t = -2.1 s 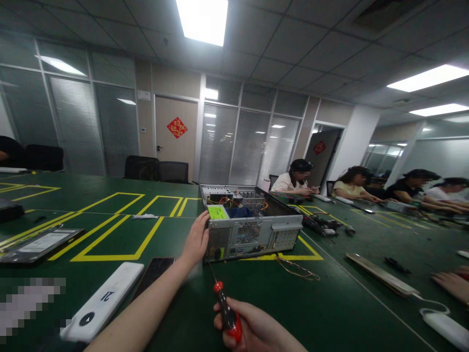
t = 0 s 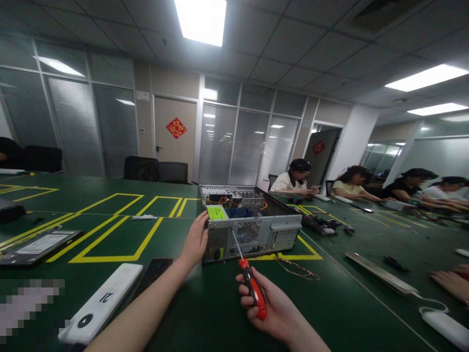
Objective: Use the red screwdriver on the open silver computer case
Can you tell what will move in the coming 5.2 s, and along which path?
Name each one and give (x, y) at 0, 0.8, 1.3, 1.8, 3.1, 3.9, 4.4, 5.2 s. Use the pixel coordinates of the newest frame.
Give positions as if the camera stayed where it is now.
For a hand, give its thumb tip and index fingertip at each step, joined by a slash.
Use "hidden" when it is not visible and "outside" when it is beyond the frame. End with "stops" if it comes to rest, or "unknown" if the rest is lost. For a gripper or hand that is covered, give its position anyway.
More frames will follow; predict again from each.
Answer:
red and black screwdriver: (250, 279) (254, 276) (251, 279) (250, 279) (250, 277) (254, 276) (248, 285) (230, 304)
right hand: (252, 265)/(241, 276) (252, 268)/(249, 278) (251, 267)/(246, 277) (250, 267)/(242, 275) (252, 267)/(248, 278) (252, 263)/(251, 273) (246, 270)/(239, 280) (228, 288)/(220, 302)

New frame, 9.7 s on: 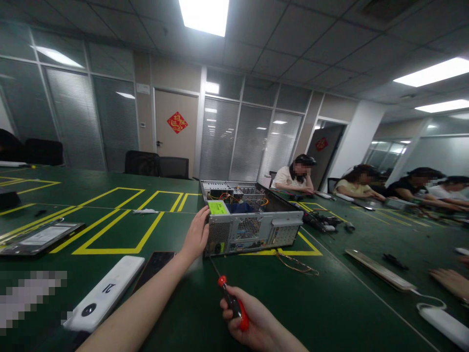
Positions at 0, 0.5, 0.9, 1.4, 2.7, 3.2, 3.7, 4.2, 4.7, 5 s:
red and black screwdriver: (229, 294) (228, 295) (229, 292) (230, 294) (224, 267) (229, 271) (231, 268) (220, 272) (231, 270) (225, 270)
right hand: (227, 284)/(225, 297) (229, 283)/(217, 294) (231, 281)/(220, 290) (230, 278)/(221, 289) (237, 285)/(219, 262) (238, 273)/(221, 270) (237, 281)/(226, 276) (233, 292)/(216, 272) (237, 273)/(221, 270) (234, 277)/(218, 270)

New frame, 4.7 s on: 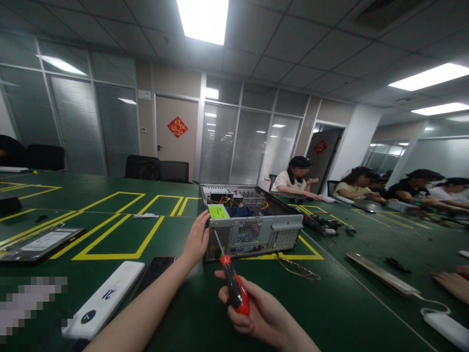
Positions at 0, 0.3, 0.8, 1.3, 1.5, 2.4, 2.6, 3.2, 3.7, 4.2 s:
red and black screwdriver: (231, 275) (225, 275) (234, 273) (253, 285) (262, 296) (255, 293) (255, 293) (252, 296) (244, 302) (248, 299)
right hand: (238, 278)/(222, 275) (234, 282)/(218, 275) (239, 272)/(228, 282) (259, 295)/(253, 298) (265, 302)/(262, 306) (257, 299)/(256, 304) (257, 298)/(256, 304) (250, 300)/(250, 304) (258, 322)/(242, 300) (252, 300)/(243, 304)

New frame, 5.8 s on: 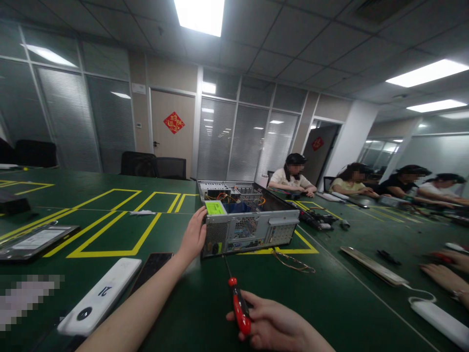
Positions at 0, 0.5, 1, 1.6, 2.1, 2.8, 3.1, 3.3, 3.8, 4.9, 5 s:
red and black screwdriver: (237, 296) (247, 291) (246, 282) (238, 268) (239, 267) (227, 269) (231, 268) stops
right hand: (250, 313)/(234, 292) (249, 285)/(242, 291) (246, 283)/(238, 281) (238, 266)/(232, 266) (239, 265)/(234, 265) (231, 261)/(220, 271) (231, 262)/(230, 274) (231, 260)/(220, 270) (232, 259)/(221, 270) (231, 261)/(223, 271) (232, 261)/(228, 272)

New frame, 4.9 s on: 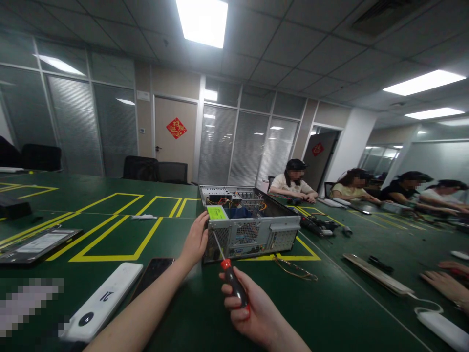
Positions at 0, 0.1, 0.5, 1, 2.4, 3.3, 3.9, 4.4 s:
red and black screwdriver: (231, 277) (232, 275) (232, 277) (228, 279) (228, 279) (244, 278) (255, 296) (254, 295)
right hand: (233, 267)/(224, 277) (234, 267)/(229, 278) (235, 266)/(226, 276) (231, 268)/(220, 277) (231, 268)/(221, 277) (245, 269)/(238, 279) (254, 286)/(247, 296) (254, 285)/(247, 294)

